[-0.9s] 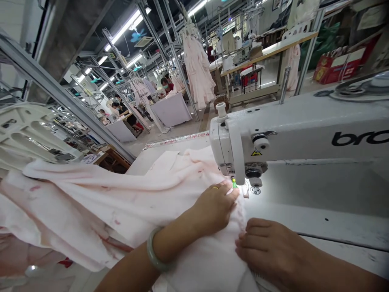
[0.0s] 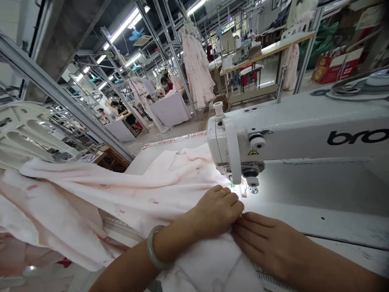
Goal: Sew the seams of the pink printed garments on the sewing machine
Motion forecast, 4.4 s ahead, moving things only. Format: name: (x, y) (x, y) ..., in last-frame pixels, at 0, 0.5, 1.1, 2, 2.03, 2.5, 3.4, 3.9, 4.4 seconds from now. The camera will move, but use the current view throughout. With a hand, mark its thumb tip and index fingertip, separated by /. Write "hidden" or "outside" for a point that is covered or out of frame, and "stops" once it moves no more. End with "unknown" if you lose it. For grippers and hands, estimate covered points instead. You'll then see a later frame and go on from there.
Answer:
large pink printed garment: (169, 192) (167, 192) (166, 190) (169, 185) (169, 185) (167, 185) (167, 185) (168, 179) (165, 177)
left hand: (234, 206)/(232, 212) (228, 209)/(234, 205) (228, 210)/(236, 205) (215, 207)/(219, 209) (212, 204)/(218, 209) (231, 206)/(225, 203) (232, 215)/(237, 211) (228, 199)/(232, 201) (225, 195)/(230, 196)
right hand: (248, 239)/(229, 235) (244, 232)/(235, 243) (244, 215)/(234, 227) (241, 202)/(235, 206) (240, 202)/(234, 206) (242, 211)/(242, 218) (245, 207)/(237, 206) (245, 199)/(237, 199) (243, 205)/(239, 209)

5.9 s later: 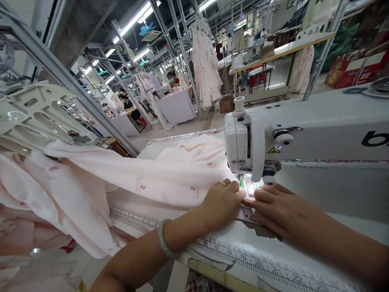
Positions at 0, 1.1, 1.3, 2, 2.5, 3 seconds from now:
left hand: (235, 200)/(239, 202) (238, 200)/(239, 204) (243, 200)/(242, 204) (243, 207)/(244, 204) (236, 197)/(242, 197) (229, 201)/(244, 193)
right hand: (251, 212)/(247, 214) (250, 216)/(246, 219) (249, 216)/(250, 221) (257, 204)/(241, 199) (255, 201)/(244, 194) (256, 200)/(247, 198)

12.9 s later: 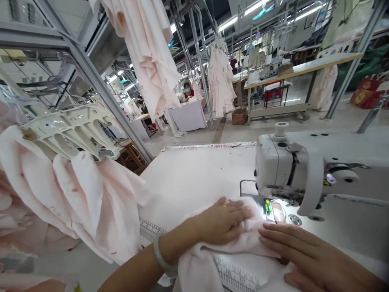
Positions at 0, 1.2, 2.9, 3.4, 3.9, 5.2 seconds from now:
narrow curved pink printed fabric piece: (201, 264) (211, 265) (212, 265) (211, 264) (212, 262) (218, 238)
left hand: (243, 231)/(255, 218) (258, 218)/(268, 215) (268, 228)/(262, 222) (263, 226)/(267, 229) (259, 216)/(262, 216) (224, 187)/(227, 179)
right hand: (286, 274)/(262, 245) (284, 250)/(271, 230) (279, 228)/(281, 230) (294, 233)/(275, 232) (288, 240)/(274, 222) unknown

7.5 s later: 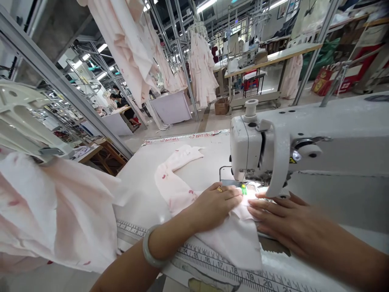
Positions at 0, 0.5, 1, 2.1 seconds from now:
narrow curved pink printed fabric piece: (208, 209) (205, 203) (202, 195) (200, 187)
left hand: (226, 202)/(241, 201) (235, 205)/(243, 206) (234, 203)/(243, 202) (228, 204)/(233, 206)
right hand: (263, 221)/(247, 216) (262, 220)/(240, 205) (261, 222)/(244, 205) unknown

